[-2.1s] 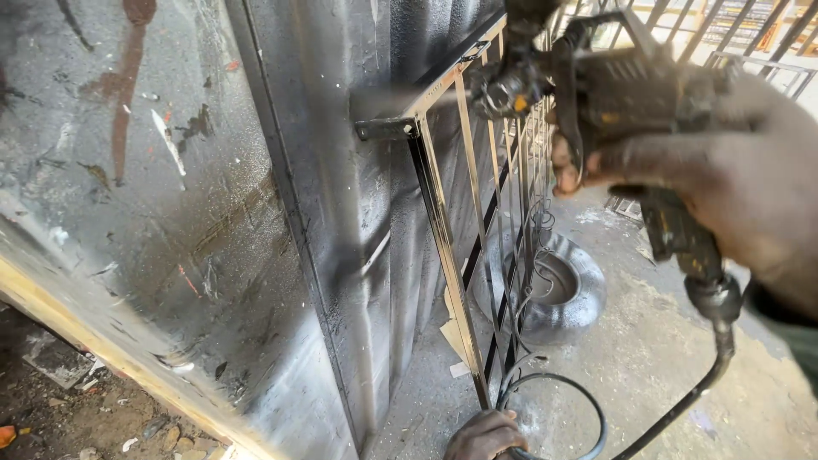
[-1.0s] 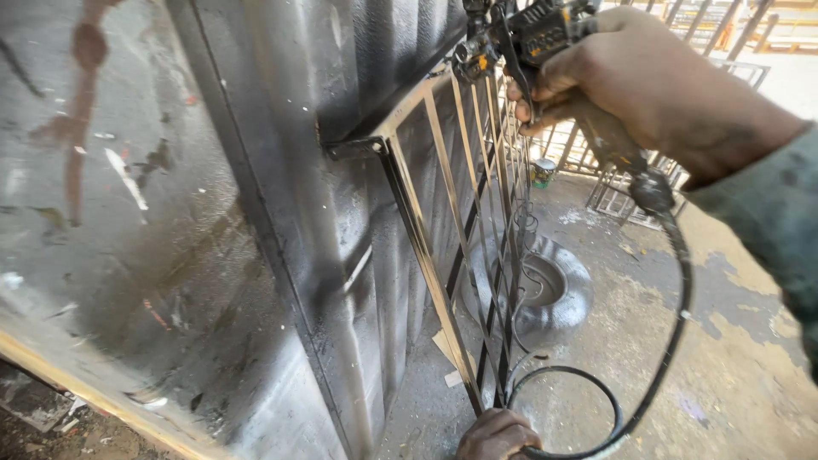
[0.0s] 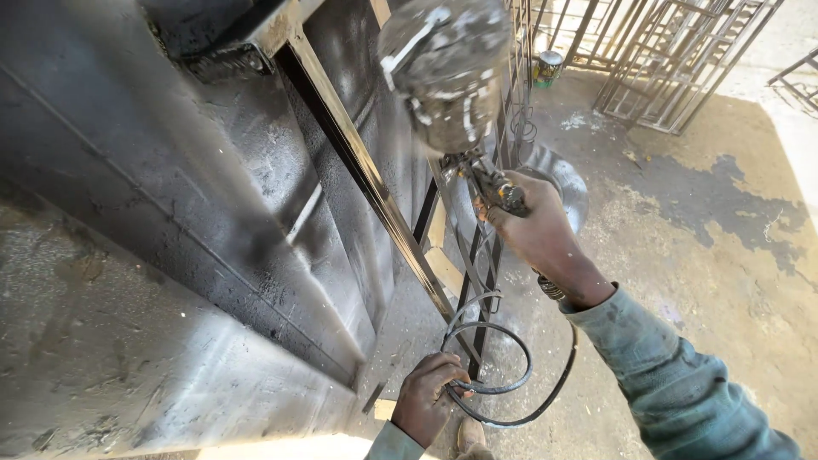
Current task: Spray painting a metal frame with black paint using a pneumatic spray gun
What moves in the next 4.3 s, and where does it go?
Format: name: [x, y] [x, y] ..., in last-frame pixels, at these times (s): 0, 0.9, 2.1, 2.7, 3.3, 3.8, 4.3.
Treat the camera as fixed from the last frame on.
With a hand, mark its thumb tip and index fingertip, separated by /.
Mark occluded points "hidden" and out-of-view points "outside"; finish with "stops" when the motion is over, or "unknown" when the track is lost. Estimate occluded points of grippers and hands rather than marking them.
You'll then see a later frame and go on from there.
pneumatic spray gun with paint cup: [465, 153] [505, 211] [510, 266] [530, 135] [516, 29] [520, 149] [517, 203]
black coiled air hose: [511, 386] [515, 403] [520, 406] [532, 356] [506, 309] [517, 318] [527, 314]
left hand: [470, 389]/[468, 381] [485, 398]/[483, 391] [489, 404]/[492, 401] [507, 371]/[499, 360] [478, 325]/[483, 313] [500, 322]/[496, 313] [487, 320]/[508, 312]
right hand: [476, 209]/[470, 197] [499, 270]/[502, 237] [505, 308]/[504, 305] [519, 182]/[517, 170] [501, 75]/[499, 78] [509, 187]/[509, 168] [513, 243]/[510, 236]

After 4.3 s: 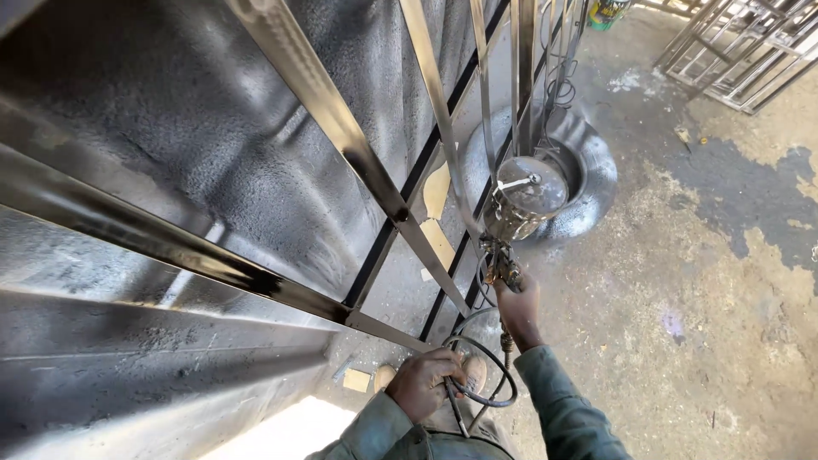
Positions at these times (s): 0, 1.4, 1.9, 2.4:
pneumatic spray gun with paint cup: [509, 230] outside outside outside
black coiled air hose: [483, 390] hidden hidden [519, 302]
right hand: [494, 281]/[493, 271] outside outside outside

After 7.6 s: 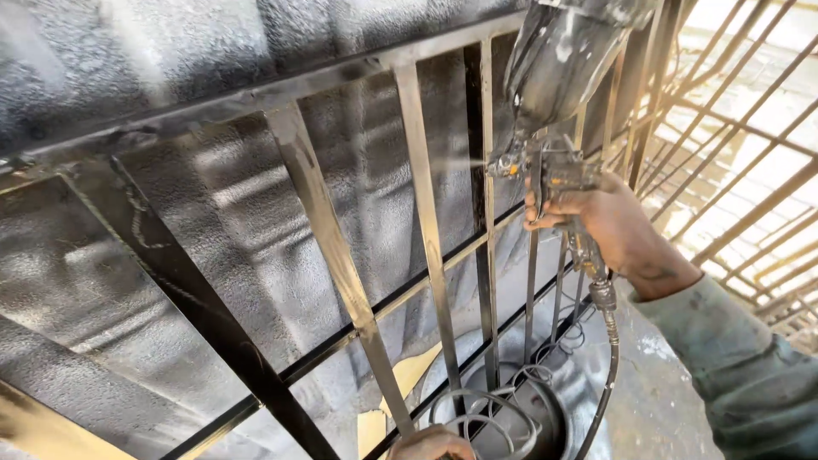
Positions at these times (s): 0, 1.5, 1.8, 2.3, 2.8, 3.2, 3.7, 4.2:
pneumatic spray gun with paint cup: [543, 141] [505, 270] [467, 261] [457, 214] [471, 145] [498, 224] [526, 305] [635, 210]
black coiled air hose: [492, 422] [484, 443] [478, 454] [466, 434] [437, 416] [457, 431] [475, 436] [517, 418]
left hand: [472, 446]/[475, 458] outside/[472, 454] outside [442, 453]/[448, 451] [418, 455]/[419, 457] outside/[439, 455] outside [501, 452]/[501, 436]
right hand: [542, 213]/[524, 204] [506, 314]/[507, 307] [484, 324]/[493, 286] [472, 280]/[484, 237] [483, 215]/[495, 170] [498, 284]/[499, 264] [518, 351]/[515, 353] [613, 249]/[606, 242]

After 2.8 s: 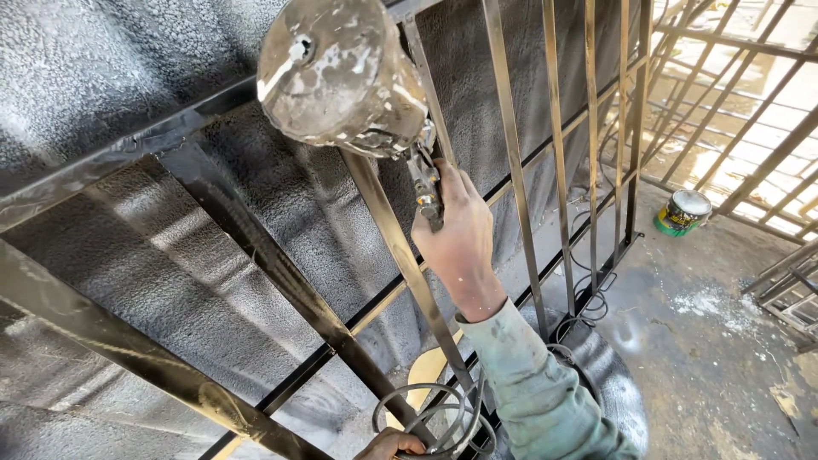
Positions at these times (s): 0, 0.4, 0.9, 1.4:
pneumatic spray gun with paint cup: [403, 141] [463, 215] [519, 290] [619, 172]
black coiled air hose: [441, 415] [450, 436] [469, 439] [508, 418]
left hand: [424, 458]/[427, 459] outside outside [493, 456]/[491, 439]
right hand: [430, 213]/[434, 162] [472, 278]/[471, 256] [516, 339]/[513, 341] [602, 218]/[593, 212]

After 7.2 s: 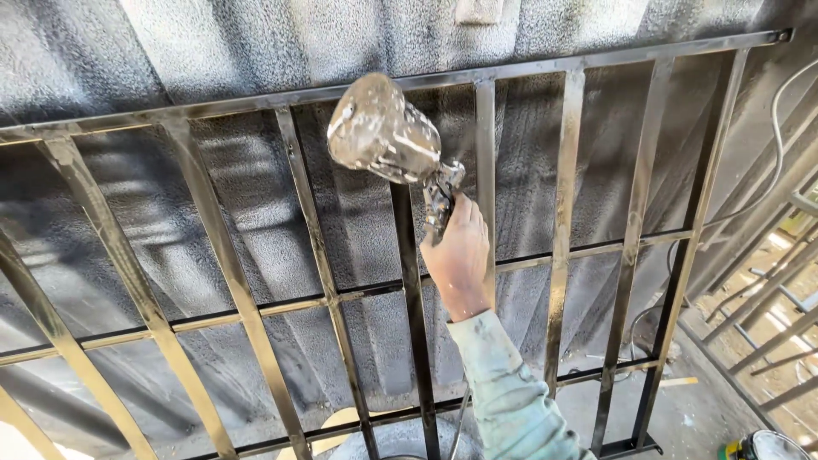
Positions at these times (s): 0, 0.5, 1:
pneumatic spray gun with paint cup: [422, 166] [422, 141] [446, 295]
right hand: [432, 228]/[457, 195] [427, 211]/[451, 175] [454, 350]/[471, 319]

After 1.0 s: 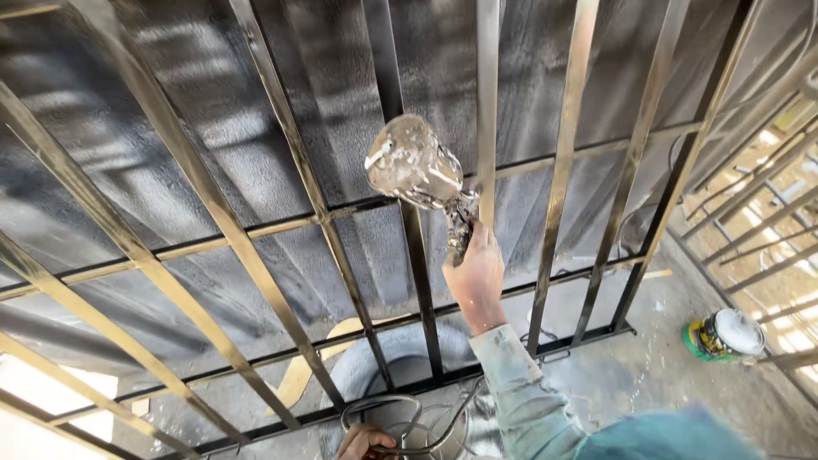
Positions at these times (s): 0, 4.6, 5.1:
pneumatic spray gun with paint cup: [445, 198] [477, 223] [416, 7]
black coiled air hose: [409, 428] [519, 382] [508, 401]
left hand: [399, 453]/[395, 445] [511, 370]/[518, 371] unknown
right hand: [456, 254]/[471, 222] [478, 270]/[472, 267] [410, 81]/[396, 54]

